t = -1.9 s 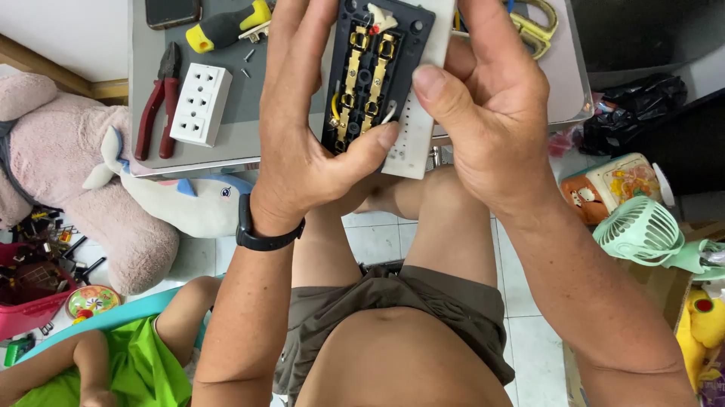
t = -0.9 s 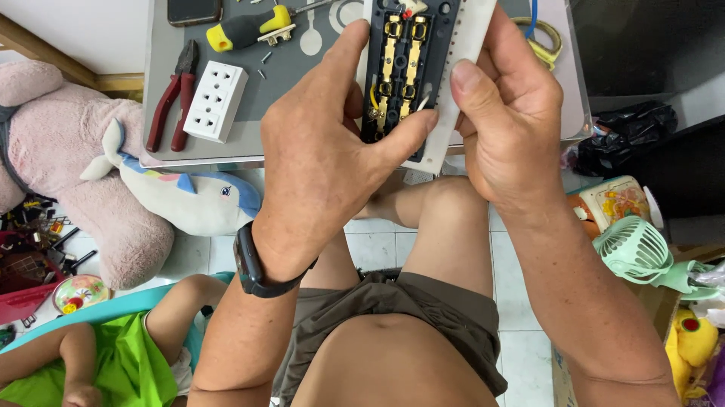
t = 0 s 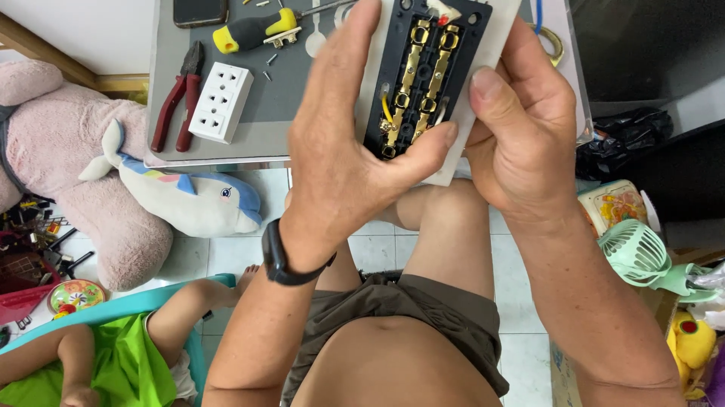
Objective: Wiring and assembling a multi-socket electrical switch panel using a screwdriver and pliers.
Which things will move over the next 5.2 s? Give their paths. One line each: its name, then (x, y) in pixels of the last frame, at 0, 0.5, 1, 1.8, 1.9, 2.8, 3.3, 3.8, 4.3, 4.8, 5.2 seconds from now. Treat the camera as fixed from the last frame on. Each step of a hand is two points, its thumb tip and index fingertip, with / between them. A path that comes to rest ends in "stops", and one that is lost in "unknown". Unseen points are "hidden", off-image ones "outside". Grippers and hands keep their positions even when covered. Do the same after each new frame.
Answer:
white switch panel with black socket base and wires: (433, 43) (427, 45) (416, 41) (406, 43) (410, 32) (431, 35) (408, 50) (415, 55) (408, 54) (401, 54) (395, 56)
left hand: (442, 123)/(359, 6) (436, 123)/(357, 9) (435, 115)/(358, 15) (421, 113)/(346, 28) (427, 124)/(344, 43) (444, 129)/(357, 65) (433, 114)/(354, 50) (403, 118)/(357, 43) (393, 119)/(344, 41) (390, 126)/(337, 42) (383, 128)/(333, 46)
right hand: (480, 75)/(477, 5) (468, 70)/(468, 4) (456, 67)/(455, 3) (459, 66)/outside (458, 72)/(452, 6) (463, 78)/(460, 16) (435, 78)/(446, 14) (444, 74)/(440, 26) (436, 76)/(441, 19) (429, 74)/(432, 17) (423, 85)/(435, 13)

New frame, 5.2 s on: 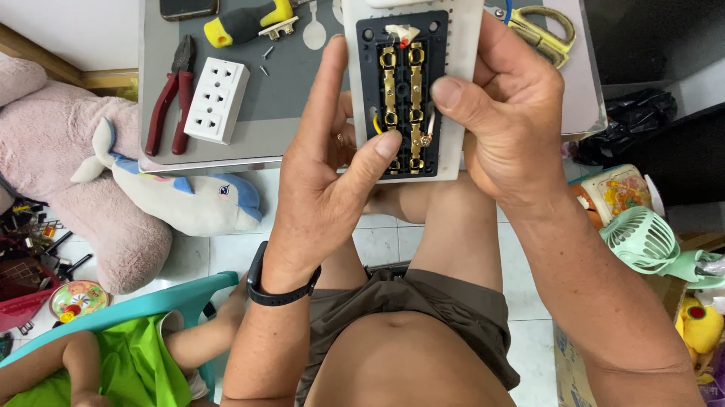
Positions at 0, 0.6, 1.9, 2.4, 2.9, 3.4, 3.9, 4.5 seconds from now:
white switch panel with black socket base and wires: (402, 54) (412, 46) (461, 23) (461, 24) (452, 24) (425, 32) (387, 58) (393, 54)
left hand: (391, 135)/(333, 44) (403, 149)/(330, 44) (417, 173)/(356, 58) (420, 174)/(356, 56) (415, 177)/(348, 50) (417, 159)/(369, 32) (389, 106)/(387, 86) (394, 99)/(385, 82)
right hand: (434, 87)/(444, 4) (442, 90)/(444, 16) (473, 107)/(471, 27) (475, 107)/(473, 21) (470, 111)/(477, 16) (455, 108)/(464, 17) (415, 78)/(412, 25) (423, 68)/(415, 33)

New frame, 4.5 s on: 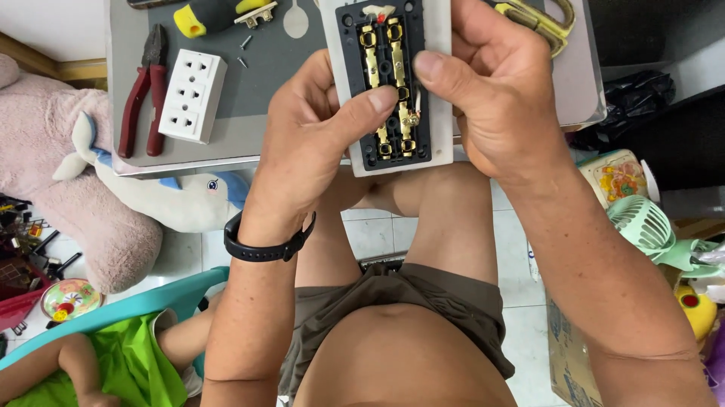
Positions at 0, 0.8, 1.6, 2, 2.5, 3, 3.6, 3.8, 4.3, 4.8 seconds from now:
white switch panel with black socket base and wires: (383, 43) (377, 51) (66, 163) outside outside (120, 113) (37, 138) (30, 147) (209, 48) (211, 56)
small silver screw: (246, 42) (246, 42) (246, 42) (268, 45) (296, 49) (323, 53) (332, 86) (336, 101) (350, 151) (347, 159)
left hand: (386, 95)/(376, 74) (388, 115)/(375, 77) (159, 218)/(137, 183) (35, 215)/(39, 177) (68, 211)/(69, 180) (184, 169)/(161, 142) (118, 189)/(113, 184) (116, 203)/(100, 185) (253, 119)/(240, 88) (257, 120)/(247, 92)
right hand: (417, 59)/(408, 18) (416, 67)/(403, 5) (310, 103)/(296, 89) (248, 57)/(232, 43) (259, 37)/(265, 60) (343, 59)/(331, 57) (337, 42)/(330, 55) (335, 37)/(335, 49) (366, 153)/(359, 145) (360, 166)/(358, 154)

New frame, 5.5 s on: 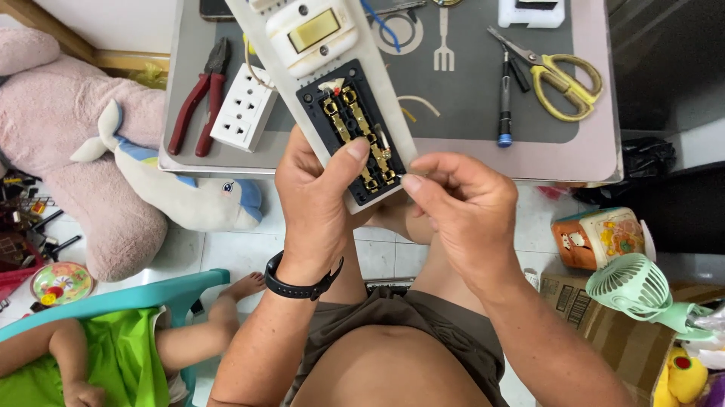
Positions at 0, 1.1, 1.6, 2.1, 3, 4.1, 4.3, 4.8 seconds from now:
white switch panel with black socket base and wires: (331, 75) (383, 56) (393, 56) (392, 62) (387, 58) (389, 56) (391, 58) (393, 63)
small silver screw: (399, 177) (433, 138) (432, 136) (429, 142) (429, 137) (442, 137) (444, 139) (440, 145)
black precision screwdriver with blue cap: (505, 98) (505, 98) (526, 104) (510, 141) (505, 131) (520, 136) (510, 138) (485, 144)
left hand: (361, 144)/(350, 131) (399, 96)/(388, 91) (403, 94)/(394, 93) (402, 98)/(398, 93) (397, 97)/(395, 90) (397, 96)/(394, 93) (399, 100)/(394, 98) (402, 105)/(398, 98)
right hand: (408, 179)/(414, 166) (510, 128)/(538, 110) (546, 121)/(552, 110) (558, 130)/(548, 125) (571, 116)/(567, 104) (479, 110)/(504, 92) (464, 136)/(454, 117) (454, 145)/(461, 99)

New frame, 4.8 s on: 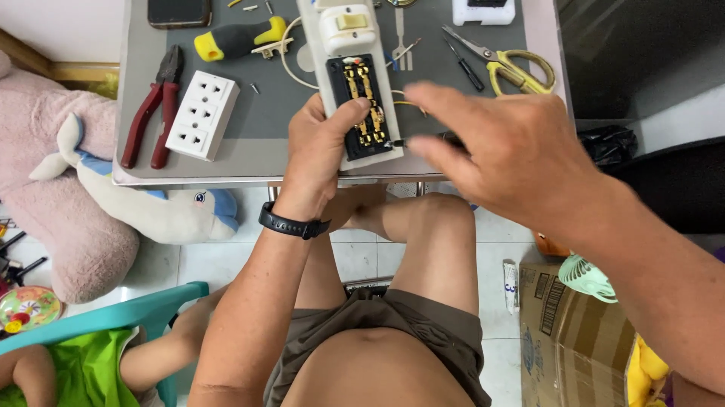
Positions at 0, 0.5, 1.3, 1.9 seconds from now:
right hand: (413, 142)/(415, 96) (447, 146)/(426, 130) (442, 144)/(487, 128) (452, 150)/(467, 120)

